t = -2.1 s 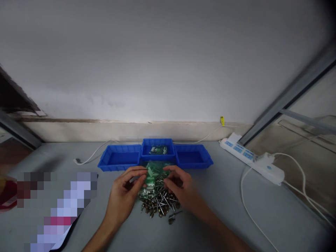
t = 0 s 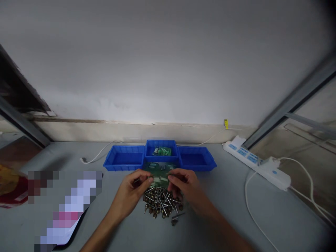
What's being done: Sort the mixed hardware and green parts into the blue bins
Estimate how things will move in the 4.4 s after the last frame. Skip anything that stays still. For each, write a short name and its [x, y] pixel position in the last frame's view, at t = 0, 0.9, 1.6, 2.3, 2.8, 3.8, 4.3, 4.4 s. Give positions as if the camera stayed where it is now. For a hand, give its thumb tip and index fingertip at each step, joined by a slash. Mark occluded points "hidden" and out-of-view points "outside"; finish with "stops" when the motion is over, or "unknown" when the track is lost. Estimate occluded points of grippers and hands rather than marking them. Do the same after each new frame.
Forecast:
small green plastic parts bag: [159, 175] [181, 129] [164, 148] [164, 148] hidden hidden hidden hidden
small green plastic parts bag: hidden [159, 171] [159, 170] [158, 174] [174, 143] [164, 149] hidden hidden
left hand: [153, 178]/[153, 179] [148, 188]/[155, 188] [150, 186]/[160, 176] [148, 178]/[152, 178] [153, 186]/[158, 182] [152, 182]/[158, 175] [154, 178]/[152, 167] [153, 178]/[152, 173]
right hand: [167, 176]/[166, 178] [187, 153]/[188, 138] [167, 179]/[163, 176] [166, 182]/[163, 181] [182, 159]/[180, 147] [168, 176]/[164, 172] [162, 180]/[161, 188] [162, 180]/[160, 185]

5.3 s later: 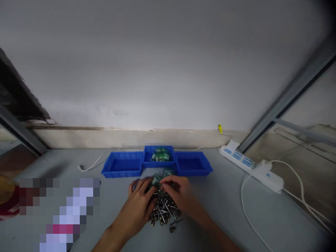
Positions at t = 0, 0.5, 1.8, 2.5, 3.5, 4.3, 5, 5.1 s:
small green plastic parts bag: [156, 181] [156, 185] [157, 181] [169, 145] [160, 155] hidden hidden hidden
small green plastic parts bag: hidden hidden hidden [179, 184] [176, 183] [160, 189] [171, 160] [184, 149]
left hand: [153, 197]/[160, 191] [149, 194]/[157, 193] [150, 183]/[153, 184] [149, 187]/[152, 183] [157, 194]/[160, 199] [153, 188]/[153, 191] [150, 184]/[149, 179] [151, 186]/[151, 182]
right hand: [164, 184]/[159, 185] [163, 187]/[158, 187] [163, 183]/[162, 182] [177, 159]/[174, 148] [184, 179]/[179, 178] [167, 191]/[164, 187] [181, 177]/[180, 167] [188, 168]/[189, 156]

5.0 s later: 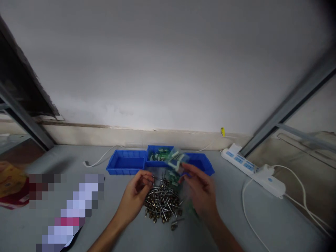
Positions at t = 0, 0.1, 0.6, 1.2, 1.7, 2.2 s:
small green plastic parts bag: [175, 160] [187, 149] [162, 154] hidden hidden hidden
small green plastic parts bag: [196, 211] [196, 211] [196, 211] [193, 204] [164, 185] [159, 183]
left hand: [154, 181]/[152, 177] [154, 183]/[154, 180] [153, 188]/[157, 187] [159, 194]/[163, 197] [158, 184]/[157, 184] [155, 184]/[153, 185]
right hand: [184, 176]/[183, 166] [191, 168]/[193, 156] [174, 180]/[171, 177] [197, 209]/[196, 204] [168, 190]/[165, 189] [165, 190]/[162, 188]

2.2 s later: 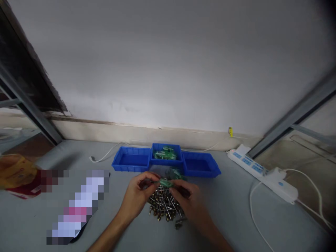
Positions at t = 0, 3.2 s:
small green plastic parts bag: [176, 174] [187, 168]
left hand: [160, 183]/[158, 183] [183, 166]/[183, 172]

